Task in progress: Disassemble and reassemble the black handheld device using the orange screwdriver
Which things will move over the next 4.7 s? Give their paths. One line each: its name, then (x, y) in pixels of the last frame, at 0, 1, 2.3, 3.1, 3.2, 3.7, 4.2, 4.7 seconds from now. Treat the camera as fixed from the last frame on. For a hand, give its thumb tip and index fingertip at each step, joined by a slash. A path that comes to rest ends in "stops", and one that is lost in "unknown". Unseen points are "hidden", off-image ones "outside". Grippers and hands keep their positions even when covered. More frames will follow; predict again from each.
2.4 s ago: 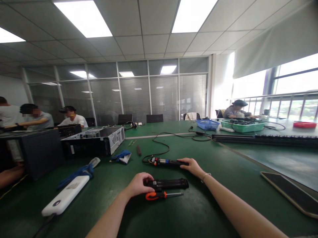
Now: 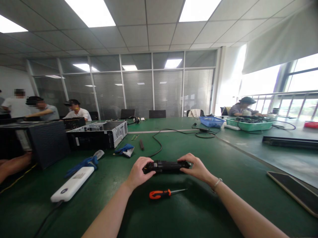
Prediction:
black plastic casing cover: (168, 166) (164, 164) (164, 166) (165, 166) (165, 166) (165, 167) (165, 166) (161, 168)
orange-handled screwdriver: (164, 194) (164, 194) (164, 194) (164, 194) (164, 194) (164, 194) (159, 194) (168, 153)
right hand: (181, 169)/(178, 161) (176, 167)/(171, 163) (176, 168)/(170, 161) (177, 169)/(172, 162) (177, 170)/(171, 163) (175, 172)/(171, 162) (162, 196)/(160, 194) (165, 155)/(168, 142)

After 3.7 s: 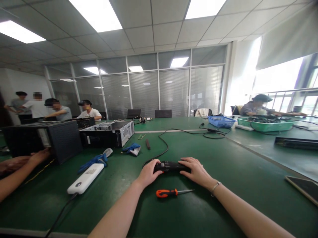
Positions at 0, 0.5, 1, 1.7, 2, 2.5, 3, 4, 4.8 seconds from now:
black corded handheld device body: (172, 169) (174, 169) (169, 170) (165, 170) (166, 171) (166, 170) stops
black plastic casing cover: (171, 166) (171, 165) (167, 167) (163, 166) stops
orange-handled screwdriver: (171, 193) (166, 192) (174, 153) (166, 158) stops
right hand: (182, 171)/(178, 162) (169, 194)/(166, 192) (171, 155)/(175, 141) (169, 164)/(165, 151) (169, 163)/(164, 153) (168, 164)/(165, 152) (168, 162)/(164, 151) stops

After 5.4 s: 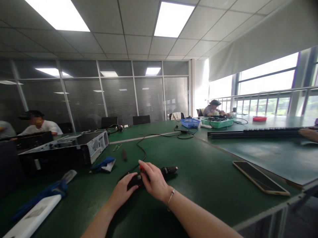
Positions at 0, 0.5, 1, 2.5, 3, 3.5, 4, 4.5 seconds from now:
black corded handheld device body: (142, 182) (141, 182) (142, 182) (143, 183) (148, 182) (146, 182) (144, 181) (142, 181)
black plastic casing cover: (139, 178) (137, 179) (139, 179) (139, 180) (145, 179) (143, 179) (141, 178) (140, 178)
orange-handled screwdriver: (143, 171) (142, 170) (143, 170) (144, 170) (149, 166) (146, 166) (143, 166) (143, 166)
right hand: (144, 175)/(139, 162) (143, 175)/(140, 161) (143, 174)/(139, 161) (143, 173)/(140, 160) (148, 170)/(148, 158) (147, 169)/(145, 158) (147, 169)/(141, 157) (145, 170)/(141, 156)

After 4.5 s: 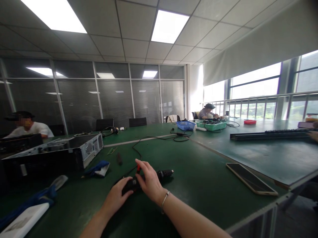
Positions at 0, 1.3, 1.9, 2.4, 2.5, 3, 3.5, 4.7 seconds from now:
black corded handheld device body: (138, 185) (141, 186) (140, 185) (139, 185) (139, 187) (140, 186) (139, 189) (151, 180)
black plastic casing cover: (135, 182) (137, 183) (137, 183) (136, 183) (135, 184) (137, 183) (136, 186) (151, 176)
orange-handled screwdriver: (139, 169) (138, 169) (139, 169) (139, 169) (138, 171) (138, 171) (136, 178) (124, 184)
left hand: (131, 191)/(132, 178) (131, 192)/(133, 180) (131, 193)/(133, 180) (131, 192)/(133, 179) (131, 193)/(132, 179) (131, 193)/(133, 180) (133, 197)/(134, 182) (129, 190)/(131, 183)
right hand: (141, 174)/(137, 160) (141, 174)/(136, 161) (141, 173)/(137, 161) (140, 174)/(137, 161) (138, 176)/(135, 162) (139, 175)/(136, 162) (136, 182)/(135, 169) (124, 189)/(120, 176)

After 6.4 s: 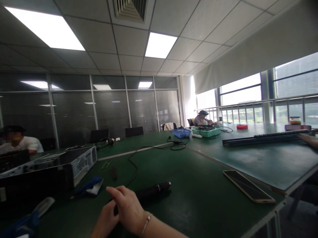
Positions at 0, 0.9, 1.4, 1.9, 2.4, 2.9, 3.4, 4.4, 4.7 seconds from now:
black corded handheld device body: hidden (145, 201) (145, 202) (143, 202) (145, 199) (140, 205) (137, 206) stops
black plastic casing cover: hidden (145, 197) (145, 198) (143, 197) (144, 196) (137, 201) (134, 202) stops
orange-handled screwdriver: hidden (115, 201) (116, 204) (125, 194) (132, 184) (140, 175) (134, 181) (137, 182) (134, 184)
right hand: (115, 205)/(107, 189) (116, 205)/(108, 194) (118, 204)/(107, 195) (116, 207)/(106, 195) (118, 202)/(107, 194) (138, 178)/(138, 164) (135, 184)/(130, 172) (134, 186)/(133, 172) (132, 189)/(129, 176)

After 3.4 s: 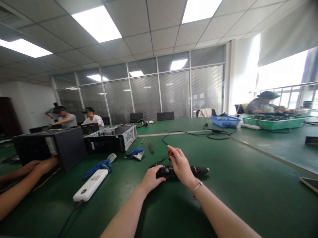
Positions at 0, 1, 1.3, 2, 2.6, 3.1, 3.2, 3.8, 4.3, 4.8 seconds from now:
black corded handheld device body: (173, 175) (173, 174) (172, 174) (171, 175) (172, 174) (172, 174) (172, 174) (178, 173) (178, 173) (179, 170)
black plastic casing cover: (170, 171) (170, 171) (169, 171) (168, 172) (169, 171) (170, 171) (170, 171) (176, 170) (178, 169) (179, 167)
orange-handled screwdriver: (171, 155) (174, 156) (172, 157) (171, 161) (171, 157) (173, 156) (176, 157) (174, 204) stops
left hand: (165, 181)/(165, 167) (166, 178)/(165, 168) (166, 178)/(165, 167) (165, 178)/(165, 169) (165, 178)/(165, 168) (165, 178)/(165, 168) (165, 178)/(165, 168) (165, 180)/(165, 167) (165, 178)/(165, 166) (160, 168)/(160, 163)
right hand: (173, 157)/(169, 146) (173, 158)/(172, 147) (171, 160)/(168, 150) (169, 162)/(165, 152) (171, 161)/(168, 147) (173, 160)/(173, 145) (174, 159)/(175, 144) (171, 197)/(165, 187) (191, 174)/(186, 165) (191, 172)/(187, 164)

